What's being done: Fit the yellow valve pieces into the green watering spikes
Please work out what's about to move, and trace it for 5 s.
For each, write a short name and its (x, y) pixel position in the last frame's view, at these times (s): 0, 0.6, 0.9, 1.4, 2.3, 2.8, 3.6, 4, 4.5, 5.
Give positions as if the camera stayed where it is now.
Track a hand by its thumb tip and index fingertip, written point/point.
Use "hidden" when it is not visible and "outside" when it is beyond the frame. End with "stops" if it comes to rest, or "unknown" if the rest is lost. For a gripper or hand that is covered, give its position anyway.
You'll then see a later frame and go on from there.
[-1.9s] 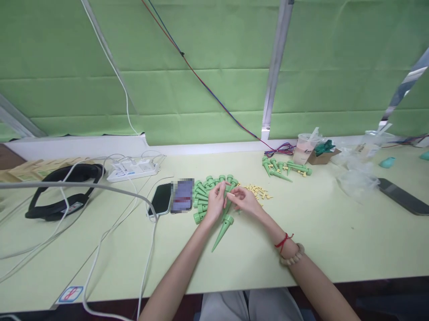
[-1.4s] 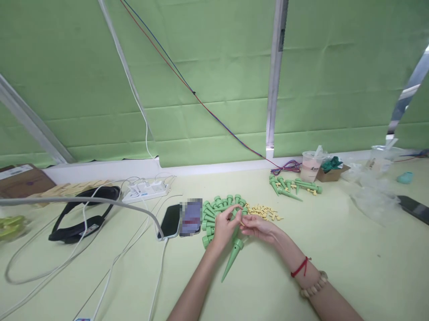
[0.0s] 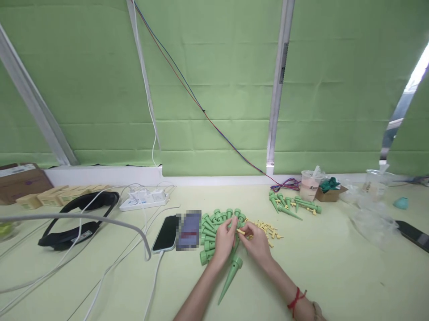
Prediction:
green watering spike: (231, 276) (231, 276) (231, 276) (231, 276) (231, 276) (231, 276) (231, 276) (231, 276) (229, 272) (234, 261)
right hand: (238, 233)/(242, 235) (237, 232)/(245, 236) (237, 232)/(240, 231) (236, 234)/(239, 234) (238, 229)/(238, 230) (241, 231)/(238, 232) (252, 219)/(254, 222) (258, 220)/(258, 219) (232, 277)/(232, 266) (236, 261)/(235, 253)

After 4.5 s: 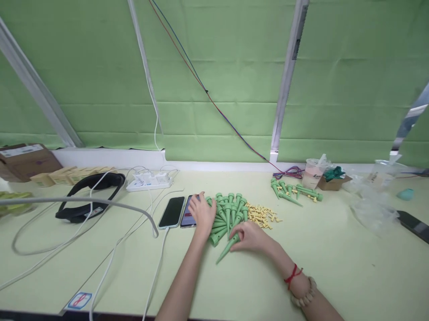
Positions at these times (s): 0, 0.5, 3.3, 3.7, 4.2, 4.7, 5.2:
green watering spike: (228, 248) (232, 239) (232, 233) stops
green watering spike: hidden hidden hidden (284, 196) (282, 199) (281, 194) (268, 192)
left hand: (211, 199)/(203, 194) (211, 197)/(200, 192) (263, 234)/(264, 222) (267, 239)/(265, 250) (271, 243)/(268, 253) (263, 235)/(263, 247) (295, 288)/(304, 268)
right hand: (231, 251)/(231, 242) (235, 239)/(234, 232) (262, 210)/(262, 204) (279, 206)/(292, 197) (285, 205)/(288, 200) (282, 200)/(282, 198) (270, 199)/(270, 195)

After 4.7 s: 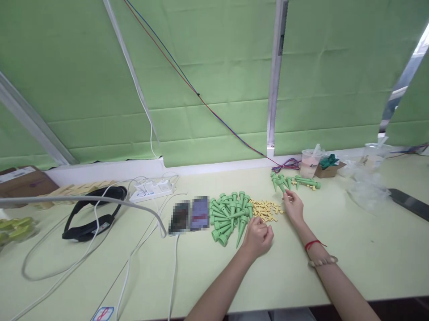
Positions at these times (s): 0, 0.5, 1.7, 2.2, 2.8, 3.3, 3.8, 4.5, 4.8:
green watering spike: (282, 187) (269, 187) (246, 188) (245, 204) (252, 212) (249, 215) (246, 207) (243, 205) (238, 202)
left hand: (270, 228)/(272, 239) (306, 272)/(312, 252) (246, 196)/(234, 190) (243, 193)/(245, 190) (251, 195)/(256, 201) (249, 194)/(254, 197) (248, 198)/(252, 200) (242, 193)/(248, 199) (237, 193)/(241, 198)
right hand: (284, 193)/(284, 191) (272, 193)/(272, 189) (255, 193)/(250, 186) (257, 193)/(256, 205) (254, 196)/(258, 213) (253, 200)/(254, 217) (254, 201)/(258, 218) (250, 202)/(253, 210) (243, 203)/(244, 205)

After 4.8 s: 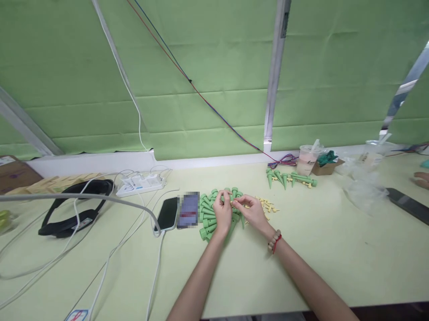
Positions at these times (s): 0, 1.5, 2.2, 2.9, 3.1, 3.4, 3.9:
green watering spike: (227, 201) (232, 203) (233, 200) (232, 199) (232, 199) (234, 199) (238, 203)
left hand: (227, 191)/(231, 196) (237, 194)/(226, 184) (236, 192)/(232, 188) (236, 194)/(229, 187) (235, 193)/(228, 187) (239, 195)/(235, 187) (246, 197)/(246, 198)
right hand: (233, 202)/(233, 203) (240, 199)/(241, 205) (238, 202)/(243, 206) (238, 203)/(242, 208) (239, 202)/(241, 207) (240, 198)/(244, 208) (247, 199)/(254, 212)

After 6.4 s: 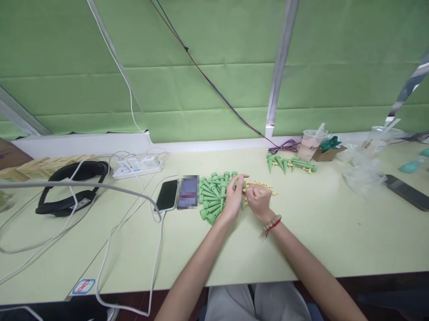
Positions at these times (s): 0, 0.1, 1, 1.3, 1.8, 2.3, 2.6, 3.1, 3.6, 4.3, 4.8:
green watering spike: (241, 198) (241, 200) (230, 187) (231, 200) (230, 206) (231, 196) (232, 196) (232, 200) (233, 202) (233, 204) (232, 205)
left hand: (243, 176)/(250, 178) (244, 176)/(251, 179) (234, 177)/(237, 180) (238, 180)/(241, 182) (236, 178)/(237, 178) (235, 179)/(237, 181) (236, 177)/(238, 182) (237, 178)/(238, 183) (236, 178)/(237, 183) (235, 177)/(237, 183) (234, 175)/(237, 182)
right hand: (250, 185)/(251, 200) (249, 186)/(250, 199) (235, 188)/(236, 198) (236, 194)/(234, 202) (236, 191)/(232, 196) (235, 193)/(234, 190) (238, 188)/(237, 192) (238, 188)/(236, 190) stops

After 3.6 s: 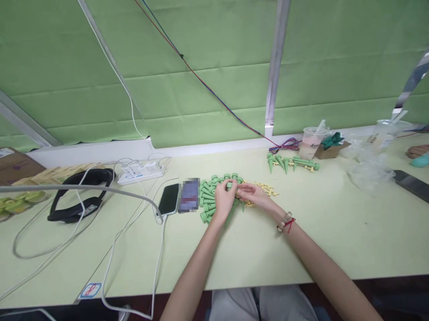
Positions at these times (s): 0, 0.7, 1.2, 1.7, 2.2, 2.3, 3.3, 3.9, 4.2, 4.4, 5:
yellow valve piece: (238, 189) (238, 192) (237, 191) (241, 190) (237, 188) (237, 189) (239, 198) (234, 191) (236, 190) stops
left hand: (235, 180)/(237, 185) (234, 179)/(236, 185) (233, 177)/(236, 184) (228, 176)/(232, 182) (226, 175)/(235, 183) (227, 176)/(235, 183) (243, 181)/(245, 191) (233, 177)/(237, 185) (234, 177)/(238, 183) (234, 177)/(239, 183) (231, 176)/(239, 184)
right hand: (238, 192)/(236, 189) (238, 194)/(235, 192) (237, 193)/(234, 191) (239, 193)/(239, 189) (246, 181)/(243, 184) (241, 185)/(239, 187) (239, 198)/(239, 201) (233, 193)/(234, 197) (233, 192)/(234, 188) (234, 192)/(237, 190) (236, 187)/(237, 188)

